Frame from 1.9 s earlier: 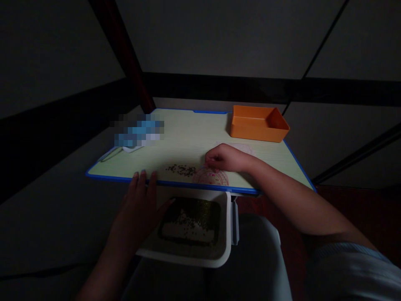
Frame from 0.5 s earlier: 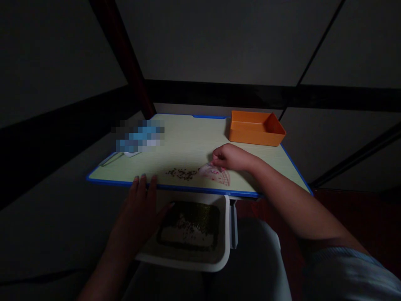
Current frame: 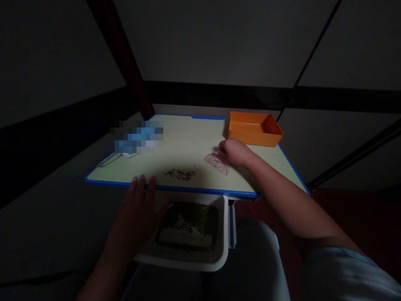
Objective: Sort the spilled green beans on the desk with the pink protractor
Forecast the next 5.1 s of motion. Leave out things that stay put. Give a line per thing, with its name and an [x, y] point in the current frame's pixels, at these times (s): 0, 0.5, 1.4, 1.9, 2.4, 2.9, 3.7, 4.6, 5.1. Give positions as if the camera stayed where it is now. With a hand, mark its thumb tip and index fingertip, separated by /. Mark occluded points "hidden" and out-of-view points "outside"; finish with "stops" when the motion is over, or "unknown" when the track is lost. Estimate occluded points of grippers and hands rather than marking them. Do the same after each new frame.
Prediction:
pink protractor: [217, 164] [212, 166] [213, 158] [204, 171] [215, 171] [216, 177] [220, 175] [220, 175] [216, 180]
right hand: [218, 153]/[222, 155] [211, 154]/[215, 157] [212, 148]/[215, 151] [199, 161]/[202, 164] [209, 161]/[213, 166] [212, 167]/[217, 171] [215, 164]/[220, 169] [214, 166]/[221, 169] [210, 171]/[219, 172]

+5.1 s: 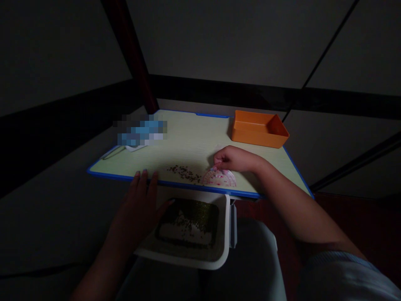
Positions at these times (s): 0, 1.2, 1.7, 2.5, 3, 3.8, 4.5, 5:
pink protractor: [219, 178] [219, 170] [218, 175] [214, 170] [224, 157] [217, 159] [209, 168] [212, 170]
right hand: [213, 169]/[222, 170] [218, 159]/[222, 163] [214, 166]/[220, 170] [213, 159]/[218, 163] [226, 147]/[231, 149] [218, 148]/[222, 151] [206, 157]/[208, 160] [206, 161]/[209, 165]

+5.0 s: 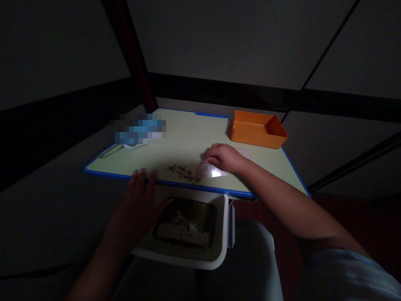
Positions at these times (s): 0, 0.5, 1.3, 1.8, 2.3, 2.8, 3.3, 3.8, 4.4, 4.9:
pink protractor: [211, 170] [216, 173] [218, 177] [217, 179] [217, 179] [216, 177] [217, 173] [218, 165] [219, 162] [214, 172]
right hand: [205, 160]/[208, 164] [211, 163]/[214, 167] [213, 166]/[218, 170] [216, 169]/[219, 173] [214, 168]/[218, 173] [212, 167]/[217, 173] [216, 161]/[220, 167] [218, 153]/[222, 158] [219, 150]/[223, 153] [209, 162]/[215, 166]

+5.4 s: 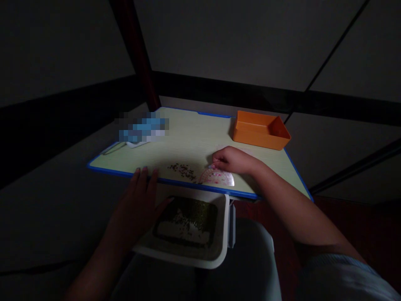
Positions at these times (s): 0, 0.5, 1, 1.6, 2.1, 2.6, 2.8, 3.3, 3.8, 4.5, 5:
right hand: [213, 166]/[219, 170] [212, 167]/[219, 171] [212, 167]/[218, 171] [212, 167]/[219, 171] [213, 168]/[219, 172] [212, 167]/[219, 170] [210, 167]/[218, 171] [210, 166]/[218, 169] [206, 166]/[214, 171] [205, 166]/[213, 171] [215, 157]/[221, 162]

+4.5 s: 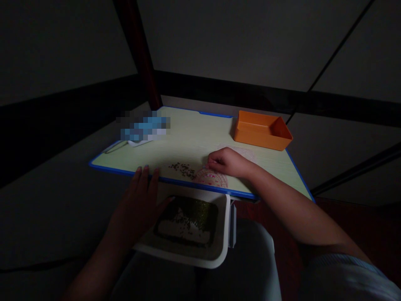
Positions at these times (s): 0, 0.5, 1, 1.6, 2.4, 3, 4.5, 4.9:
pink protractor: [211, 177] [218, 169] [220, 163] [219, 166] [221, 167] [222, 170] [222, 154] [228, 151]
right hand: [206, 166]/[214, 170] [216, 157]/[222, 161] [221, 151]/[226, 155] [216, 154]/[222, 159] [217, 156]/[226, 160] [215, 158]/[224, 162] [223, 142]/[225, 147] [228, 141]/[231, 143]

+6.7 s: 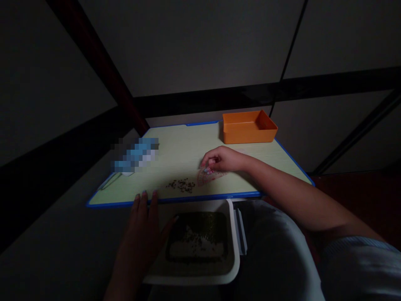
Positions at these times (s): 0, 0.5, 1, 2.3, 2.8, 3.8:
pink protractor: [210, 175] [208, 175] [207, 178] [204, 178] [207, 180] [211, 186]
right hand: [208, 171]/[202, 169] [206, 171]/[203, 170] [205, 174]/[202, 173] [201, 175]/[199, 174] [205, 175]/[202, 175] [209, 183]/[209, 181]

